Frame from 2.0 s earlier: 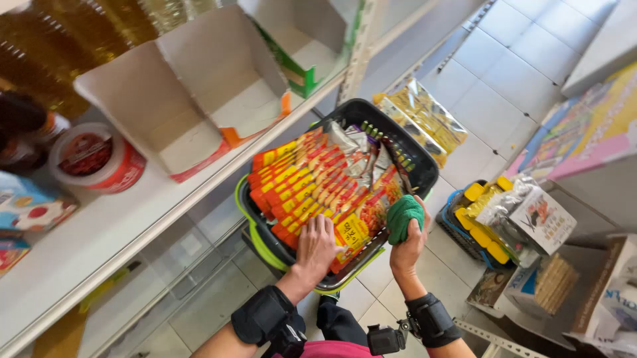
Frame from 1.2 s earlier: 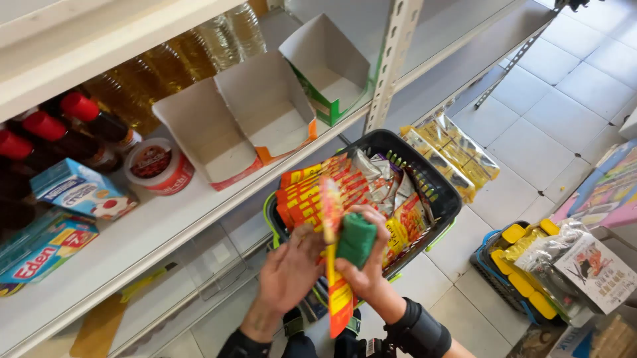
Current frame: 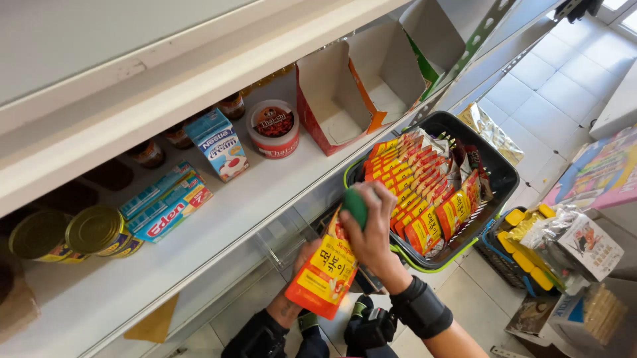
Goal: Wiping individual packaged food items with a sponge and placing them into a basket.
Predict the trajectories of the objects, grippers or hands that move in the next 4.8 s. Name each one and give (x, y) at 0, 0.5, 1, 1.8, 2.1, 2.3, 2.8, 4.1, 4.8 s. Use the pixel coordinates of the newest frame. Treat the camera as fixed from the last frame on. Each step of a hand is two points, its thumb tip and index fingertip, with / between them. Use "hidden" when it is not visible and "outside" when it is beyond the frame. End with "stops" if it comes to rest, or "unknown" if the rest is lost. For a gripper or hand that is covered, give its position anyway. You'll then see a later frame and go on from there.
green sponge: (354, 206) (344, 205) (337, 219) (289, 294) (358, 201) (355, 250) (335, 272) (357, 291) (335, 257)
red and yellow sauce pouch: (330, 261) (315, 258) (307, 253) (315, 272) (309, 282) (313, 251) (319, 220) (343, 297) (334, 299)
left hand: (316, 238)/(343, 238) (295, 247)/(325, 230) (285, 238)/(318, 227) (290, 246)/(327, 241) (290, 280)/(326, 244) (293, 245)/(296, 212) (294, 244)/(326, 219) (302, 271)/(331, 241) (306, 262)/(344, 243)
right hand: (334, 223)/(344, 196) (330, 214)/(345, 188) (329, 228)/(338, 201) (293, 297)/(284, 276) (348, 208)/(357, 183) (373, 228)/(349, 216) (336, 297)/(324, 267) (352, 309)/(355, 277) (327, 287)/(322, 266)

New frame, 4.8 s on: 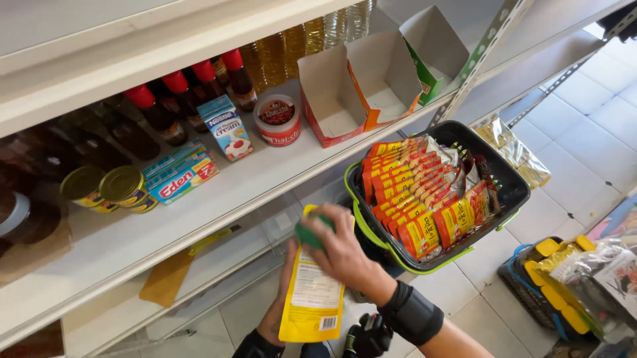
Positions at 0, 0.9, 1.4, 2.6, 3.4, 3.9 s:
green sponge: (313, 231) (315, 290) (324, 281) (323, 290) (385, 301) (458, 296)
red and yellow sauce pouch: (316, 278) (302, 265) (289, 267) hidden hidden hidden
left hand: (295, 240)/(333, 230) (299, 245)/(289, 234) (276, 240)/(280, 238) (156, 284)/(161, 271) (378, 235)/(381, 222) (418, 233)/(412, 221)
right hand: (303, 258)/(297, 234) (305, 297)/(305, 263) (309, 270)/(301, 263) (315, 286)/(309, 278) (378, 296)/(379, 285) (453, 291)/(453, 278)

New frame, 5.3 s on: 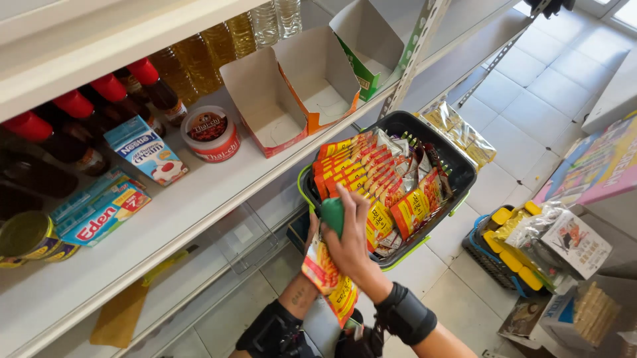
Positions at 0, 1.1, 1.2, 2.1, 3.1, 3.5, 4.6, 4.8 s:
green sponge: (332, 216) (370, 217) (388, 205) (307, 272) (316, 296) (328, 241) (371, 215) (336, 231)
red and yellow sauce pouch: (331, 278) (331, 252) (339, 236) (323, 228) (314, 235) (323, 244) (333, 217) (314, 202)
left hand: (310, 214)/(344, 206) (309, 199)/(342, 184) (306, 213)/(350, 230) (287, 211)/(343, 208) (288, 216)/(334, 213) (293, 219)/(330, 214) (313, 217)/(278, 184) (300, 226)/(313, 192)
right hand: (329, 223)/(342, 188) (349, 220)/(365, 202) (366, 208)/(383, 194) (296, 300)/(301, 263) (319, 311)/(308, 296) (318, 260)/(318, 234) (351, 232)/(358, 201) (320, 241)/(333, 214)

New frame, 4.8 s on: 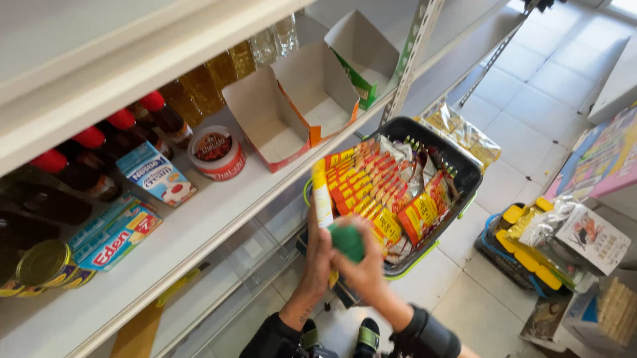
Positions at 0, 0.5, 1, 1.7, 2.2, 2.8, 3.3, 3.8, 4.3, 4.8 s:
green sponge: (346, 242) (319, 257) (308, 292) (303, 248) (317, 215) (292, 325) (307, 292) (308, 292) (332, 270) (303, 278)
red and yellow sauce pouch: (323, 214) (318, 223) (320, 261) (317, 271) (307, 285) (283, 266) (284, 257) (282, 267) (310, 284) (280, 310)
left hand: (310, 238)/(322, 204) (289, 223)/(327, 209) (289, 234)/(332, 222) (285, 248)/(311, 237) (282, 257)/(327, 246) (255, 242)/(297, 224) (257, 235)/(299, 220) (252, 248)/(278, 221) (297, 272)/(281, 240) (247, 295)/(257, 286)
right hand: (331, 253)/(343, 225) (316, 275)/(307, 264) (310, 312)/(301, 282) (298, 266)/(296, 237) (306, 235)/(302, 204) (300, 330)/(281, 314) (313, 303)/(296, 285) (309, 317)/(288, 310) (320, 293)/(320, 261) (299, 300)/(292, 275)

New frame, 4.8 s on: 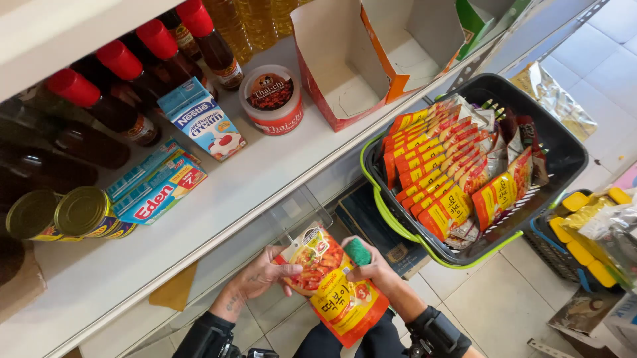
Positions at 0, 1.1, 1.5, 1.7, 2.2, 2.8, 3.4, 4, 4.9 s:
green sponge: (357, 253) (346, 283) (331, 253) (321, 241) (315, 243) (315, 246) (314, 246) (314, 245) (400, 270)
red and yellow sauce pouch: (331, 283) hidden hidden hidden hidden hidden (279, 189) (280, 189) (286, 184)
left hand: (299, 265)/(308, 255) (249, 210)/(245, 205) (257, 214)/(253, 205) (244, 217)/(241, 205) (228, 202)/(228, 187) (210, 197)/(229, 184) (209, 183)/(232, 170) (205, 189)/(227, 174) (320, 223)/(314, 208)
right hand: (352, 275)/(345, 247) (337, 278)/(333, 270) (322, 264)/(321, 231) (313, 257)/(312, 218) (308, 256)/(309, 235) (309, 261)/(306, 223) (308, 261)/(306, 224) (307, 260)/(307, 221) (389, 281)/(386, 245)

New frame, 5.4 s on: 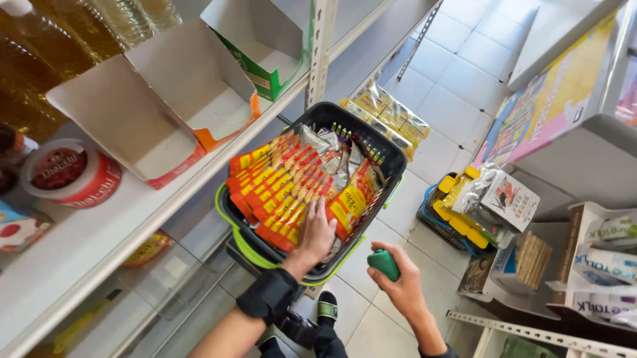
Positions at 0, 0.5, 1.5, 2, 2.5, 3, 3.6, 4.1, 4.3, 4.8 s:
green sponge: (383, 265) (405, 212) (167, 347) (191, 314) (210, 312) (145, 336) (155, 357) outside (209, 279) outside
red and yellow sauce pouch: (352, 200) (341, 224) (188, 325) (195, 339) (212, 315) (234, 322) (208, 343) (199, 350) outside (183, 351)
left hand: (335, 221)/(322, 198) (333, 233)/(331, 218) (169, 355)/(204, 325) (162, 357)/(191, 326) (189, 334)/(218, 305) (193, 295)/(230, 269) (156, 332)/(195, 291) (134, 347)/(193, 309) outside/(191, 327) (122, 348)/(169, 306)
right hand: (370, 271)/(376, 247) (398, 211)/(398, 194) outside/(151, 334) (188, 332)/(176, 309) (208, 337)/(193, 318) outside/(123, 353) outside outside (203, 294)/(200, 271) outside

